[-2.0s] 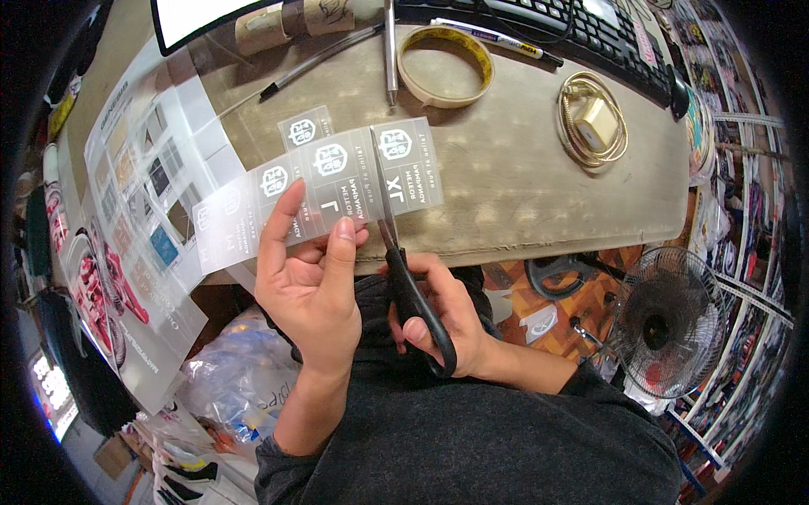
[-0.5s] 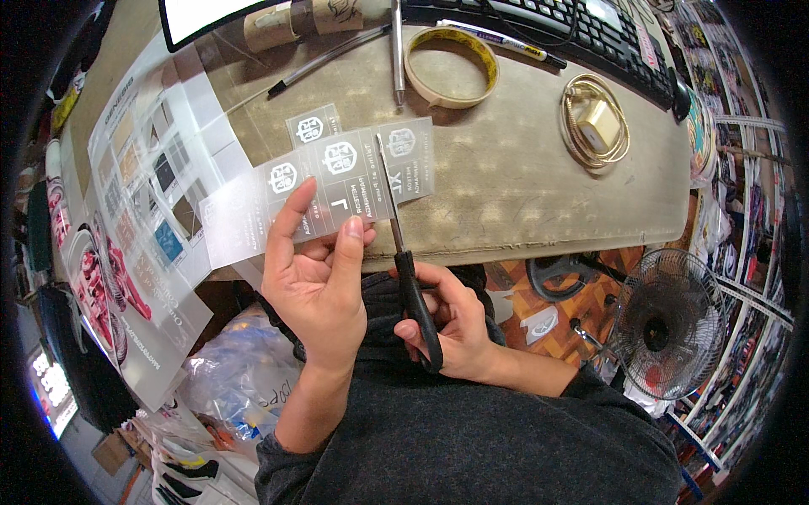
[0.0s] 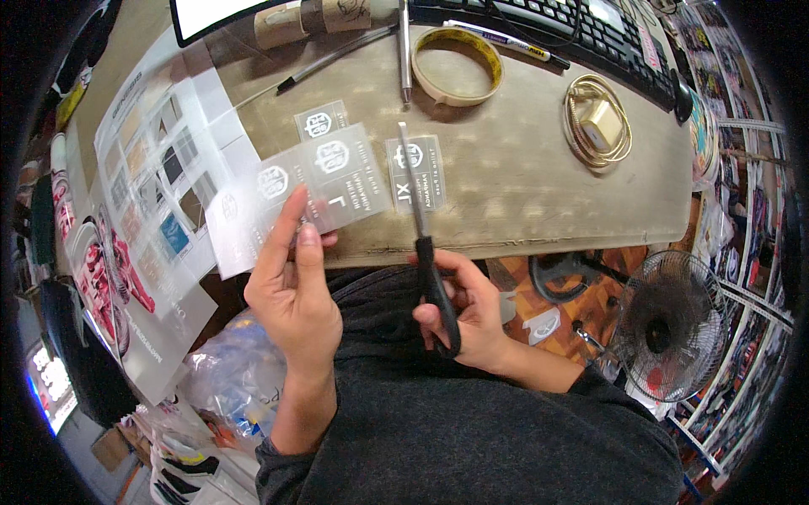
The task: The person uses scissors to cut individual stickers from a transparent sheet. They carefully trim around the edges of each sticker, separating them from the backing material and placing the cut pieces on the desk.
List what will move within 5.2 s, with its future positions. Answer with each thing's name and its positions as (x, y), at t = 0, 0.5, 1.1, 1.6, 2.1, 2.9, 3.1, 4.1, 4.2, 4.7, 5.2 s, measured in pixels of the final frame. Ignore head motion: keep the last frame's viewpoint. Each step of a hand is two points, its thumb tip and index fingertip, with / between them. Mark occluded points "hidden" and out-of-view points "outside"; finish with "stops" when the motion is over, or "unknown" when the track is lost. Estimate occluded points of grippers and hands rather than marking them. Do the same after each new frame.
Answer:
black-handled scissors: (425, 252) (511, 304) (490, 260) (490, 253) (487, 251) (516, 247) (508, 285) (498, 252) (500, 250) (493, 250) (526, 245)
transparent sticker sheet: (296, 197) (424, 155) (438, 169) (442, 165) (436, 166) (409, 166) (437, 152) (467, 161) (467, 162) (463, 162) (481, 163)
clear L sticker: hidden (511, 149) (515, 168) (520, 166) (513, 166) (510, 179) stops
clear L sticker: hidden (450, 145) (465, 163) (467, 162) (461, 162) (466, 164) (494, 146) (527, 162) (528, 163) (522, 163) (551, 170)
left hand: (310, 229)/(288, 190) (465, 186)/(409, 127) (479, 198)/(426, 141) (484, 200)/(427, 143) (478, 200)/(424, 143) (445, 194)/(408, 139) (459, 180)/(430, 122) (487, 199)/(457, 141) (490, 200)/(460, 141) (485, 195)/(458, 138) (458, 181)/(429, 124)
right hand: (409, 315)/(416, 255) (506, 366)/(492, 292) (461, 320)/(469, 257) (460, 314)/(469, 251) (455, 311)/(468, 255) (485, 298)/(494, 249) (499, 342)/(482, 277) (474, 313)/(476, 249) (474, 311)/(479, 246) (460, 310)/(475, 249) (498, 298)/(502, 242)

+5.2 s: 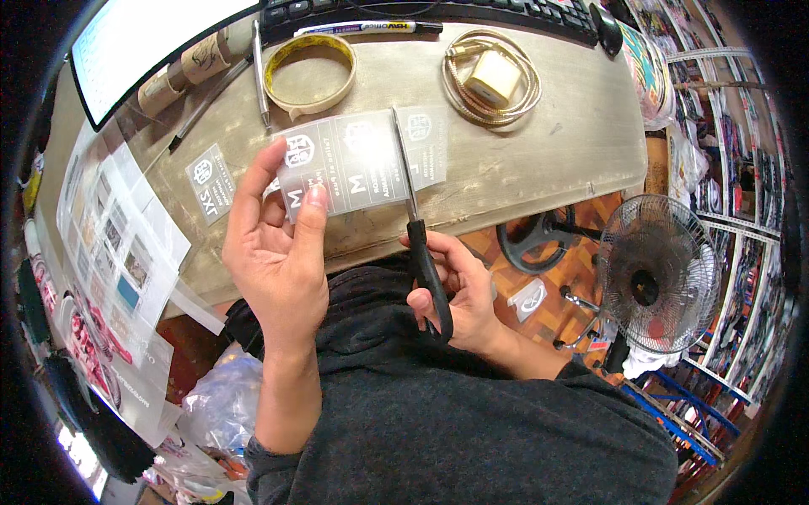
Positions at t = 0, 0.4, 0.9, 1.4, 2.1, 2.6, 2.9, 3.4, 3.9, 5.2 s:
black-handled scissors: (417, 235) (387, 236) (424, 270) (426, 250) (419, 250) (421, 242) (444, 232) (565, 172) (571, 154) (571, 154)
transparent sticker sheet: (341, 164) (296, 182) (396, 148) (409, 159) (402, 159) (384, 169) (387, 162) (438, 169) (438, 169) outside
clear L sticker: (387, 169) (387, 169) hidden hidden hidden hidden hidden (381, 153) (367, 198) hidden
clear L sticker: (422, 146) (422, 146) hidden hidden hidden hidden hidden (385, 155) (370, 203) hidden
clear M sticker: (372, 158) (325, 173) (438, 145) (452, 157) (441, 156) (444, 173) (444, 173) (444, 173) (444, 173) outside
left hand: (316, 191)/(278, 144) (279, 208)/(241, 168) (380, 172)/(338, 122) (397, 184)/(353, 131) (388, 184)/(343, 128) (393, 188)/(356, 133) (391, 183)/(361, 132) (425, 208)/(418, 157) (383, 261)/(380, 189) (324, 255)/(320, 239)
right hand: (405, 297)/(409, 235) (378, 295)/(381, 240) (430, 341)/(408, 265) (421, 315)/(413, 248) (400, 318)/(408, 249) (401, 304)/(411, 247) (423, 293)/(434, 239) (588, 204)/(587, 164) (478, 230)/(485, 164) outside

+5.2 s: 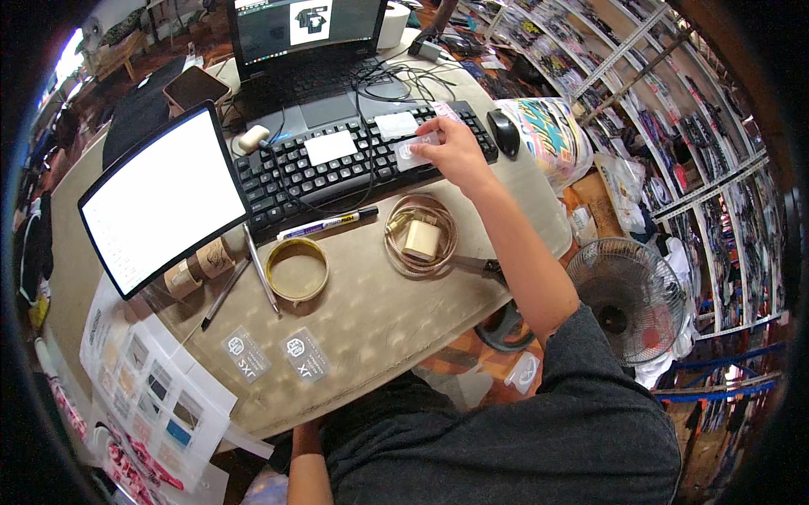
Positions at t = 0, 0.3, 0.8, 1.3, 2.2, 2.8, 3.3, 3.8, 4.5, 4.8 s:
clear L sticker: hidden hidden (317, 446) (295, 390) (294, 367) (311, 376) (310, 347) (303, 350) (318, 281) (339, 177)
clear L sticker: hidden hidden (317, 446) (295, 390) (294, 367) (306, 368) (314, 338) (336, 321) (318, 281) (339, 177)
left hand: (328, 389)/(321, 377) (309, 402)/(304, 396) (307, 448)/(310, 447) (297, 380)/(305, 358) (297, 371)/(287, 356) (296, 368)/(286, 352) (297, 359)/(291, 336) (287, 360)/(284, 335) (274, 366)/(267, 340) (304, 379)/(273, 344)
right hand: (415, 149)/(420, 137) (410, 152)/(416, 135) (417, 259)/(415, 230) (345, 384)/(317, 366) (336, 377)/(333, 354) (324, 340)/(317, 327) (334, 315)/(341, 316) (375, 286)/(376, 285) (350, 249)/(352, 238) (360, 161)/(363, 155)

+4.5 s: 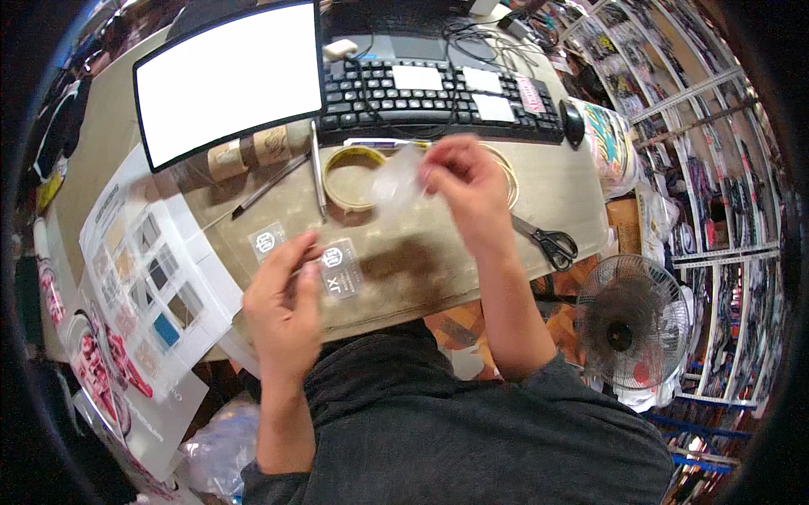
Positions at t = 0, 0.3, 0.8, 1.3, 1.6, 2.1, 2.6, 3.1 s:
clear XL sticker: (339, 268) (339, 268) (352, 263) (433, 91) (391, 67) (371, 77) stops
clear 2XL sticker: (269, 246) (269, 246) (269, 246) (269, 246) (269, 246) (273, 245) (425, 101) (368, 106)
clear L sticker: (398, 183) (429, 104) (420, 111) (420, 111) (420, 111) (420, 111) (420, 111) hidden
clear L sticker: (398, 183) (429, 104) (420, 111) (420, 111) (420, 111) (420, 111) (420, 111) hidden
left hand: (313, 265)/(315, 235) (335, 292)/(316, 244) (342, 290)/(338, 255) (294, 266)/(249, 228) (302, 267)/(264, 233) (289, 273)/(256, 217) (295, 264)/(254, 211) (297, 267)/(272, 221)
right hand: (432, 168)/(436, 158) (452, 98)/(454, 94) (381, 238)/(370, 206) (436, 97)/(441, 82) (392, 66)/(384, 59) (344, 188)/(328, 155) (427, 95)/(422, 83) (385, 101)/(398, 74)

